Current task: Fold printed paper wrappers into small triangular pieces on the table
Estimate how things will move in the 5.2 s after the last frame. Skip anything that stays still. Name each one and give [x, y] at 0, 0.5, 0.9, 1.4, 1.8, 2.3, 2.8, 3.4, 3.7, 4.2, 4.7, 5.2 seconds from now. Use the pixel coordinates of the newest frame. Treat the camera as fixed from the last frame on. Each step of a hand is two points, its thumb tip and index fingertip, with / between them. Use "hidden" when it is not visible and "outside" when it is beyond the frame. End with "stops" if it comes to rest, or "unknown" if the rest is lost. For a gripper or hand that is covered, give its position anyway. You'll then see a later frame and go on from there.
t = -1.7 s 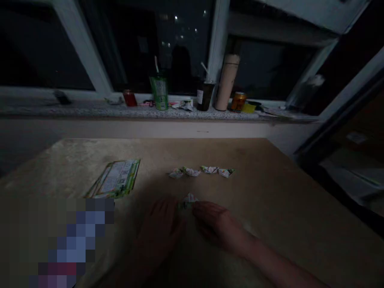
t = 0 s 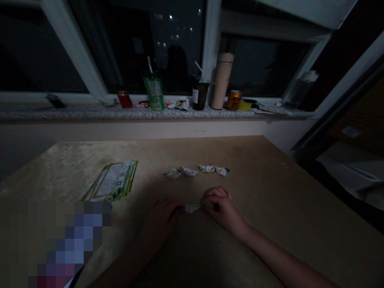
left hand: [177, 210]/[185, 208] [177, 218]/[188, 210] [192, 231]/[200, 217] [196, 241]/[203, 213] [200, 247]/[204, 217] [199, 245]/[205, 213] [202, 245]/[204, 214] [203, 246]/[205, 213] [202, 245]/[205, 213] [202, 245]/[204, 214] [200, 246]/[203, 214] [190, 231]/[192, 205]
right hand: [204, 208]/[202, 207] [205, 209]/[204, 209] [205, 210]/[204, 211] [203, 209]/[205, 208] [201, 205]/[206, 208] [205, 205]/[206, 203] [211, 206]/[206, 201] [211, 206]/[206, 202] [210, 205]/[206, 200] [211, 206]/[206, 202] [211, 205]/[206, 204] [201, 215]/[200, 213]

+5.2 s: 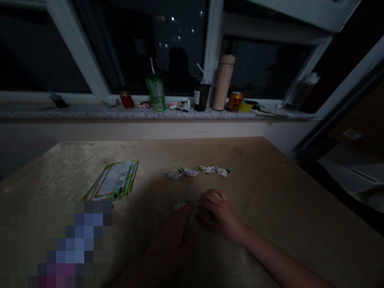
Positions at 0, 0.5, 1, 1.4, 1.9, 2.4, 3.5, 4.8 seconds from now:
left hand: [191, 232]/[193, 206] [187, 226]/[196, 211] [182, 218]/[188, 216] [183, 218]/[189, 218] [185, 223]/[190, 218] [184, 226]/[192, 218] [184, 219]/[189, 207] [183, 220]/[190, 208]
right hand: [201, 216]/[200, 214] [197, 213]/[194, 211] [199, 217]/[190, 215] [194, 224]/[192, 216] [193, 220]/[192, 217] [192, 218]/[192, 217] [194, 217]/[191, 211] [197, 218]/[195, 213]

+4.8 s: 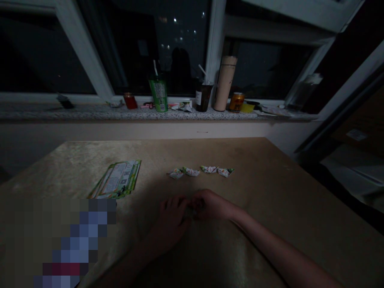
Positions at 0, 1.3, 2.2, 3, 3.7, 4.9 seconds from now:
left hand: [184, 219]/[192, 207] [183, 219]/[192, 207] [188, 213]/[190, 208] [183, 207]/[187, 198] [184, 204]/[186, 199] [184, 208]/[191, 198]
right hand: [199, 217]/[196, 212] [200, 215]/[195, 214] [201, 201]/[200, 200] [191, 227]/[188, 216] [189, 227]/[185, 216] [197, 207]/[191, 197]

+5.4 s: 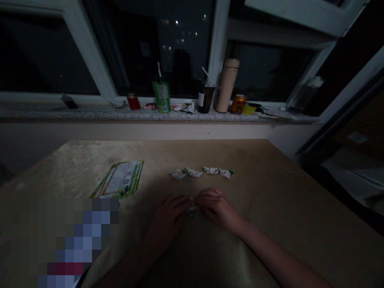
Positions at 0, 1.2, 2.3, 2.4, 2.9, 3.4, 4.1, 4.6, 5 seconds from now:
left hand: [180, 211]/[195, 201] [194, 245]/[198, 210] [189, 222]/[195, 205] [188, 220]/[195, 205] [183, 220]/[191, 202] [186, 213]/[184, 196] [192, 218]/[193, 219] [189, 206]/[191, 221] [187, 208]/[192, 216]
right hand: [201, 209]/[191, 205] [200, 215]/[190, 208] [197, 209]/[194, 202] [197, 210]/[196, 198] [194, 209]/[201, 210] [190, 212]/[201, 222] [197, 209]/[200, 224] [194, 211]/[199, 225] [195, 216]/[196, 226]

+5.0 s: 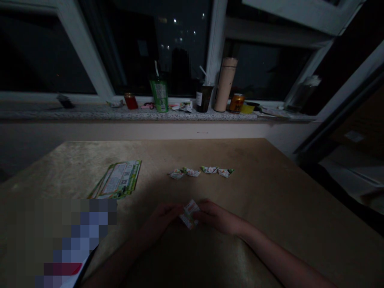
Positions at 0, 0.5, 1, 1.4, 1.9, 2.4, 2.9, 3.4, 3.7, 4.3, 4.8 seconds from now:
left hand: [185, 208]/[190, 216] [190, 216]/[194, 220] [190, 218]/[190, 226] [192, 223]/[189, 237] [195, 226]/[189, 237] [189, 211]/[190, 225] [185, 217]/[188, 206] [188, 224]/[195, 219] [188, 220]/[192, 221] [186, 215]/[189, 213] [183, 212]/[182, 213]
right hand: [193, 215]/[194, 226] [192, 217]/[194, 228] [192, 219]/[193, 228] [192, 210]/[195, 220] [194, 200]/[195, 210] [194, 203]/[195, 212] [205, 212]/[203, 214] [198, 224]/[196, 217] [199, 225]/[198, 219] [197, 218]/[200, 215] [195, 209]/[197, 212]

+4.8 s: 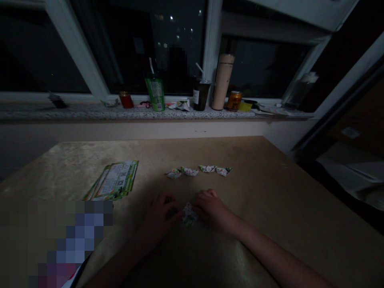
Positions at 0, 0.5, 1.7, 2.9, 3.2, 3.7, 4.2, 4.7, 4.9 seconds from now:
left hand: [181, 212]/[180, 213] [180, 210]/[179, 211] [178, 205]/[176, 201] [170, 208]/[174, 192] [195, 249]/[194, 216] [195, 250]/[194, 214] [195, 255]/[194, 214] stops
right hand: [193, 209]/[195, 211] [193, 208]/[193, 209] [193, 206]/[193, 207] [193, 206]/[192, 207] [192, 206]/[192, 207] [194, 202]/[191, 202] [202, 220]/[196, 213] [205, 216]/[198, 211] [202, 219]/[197, 215]

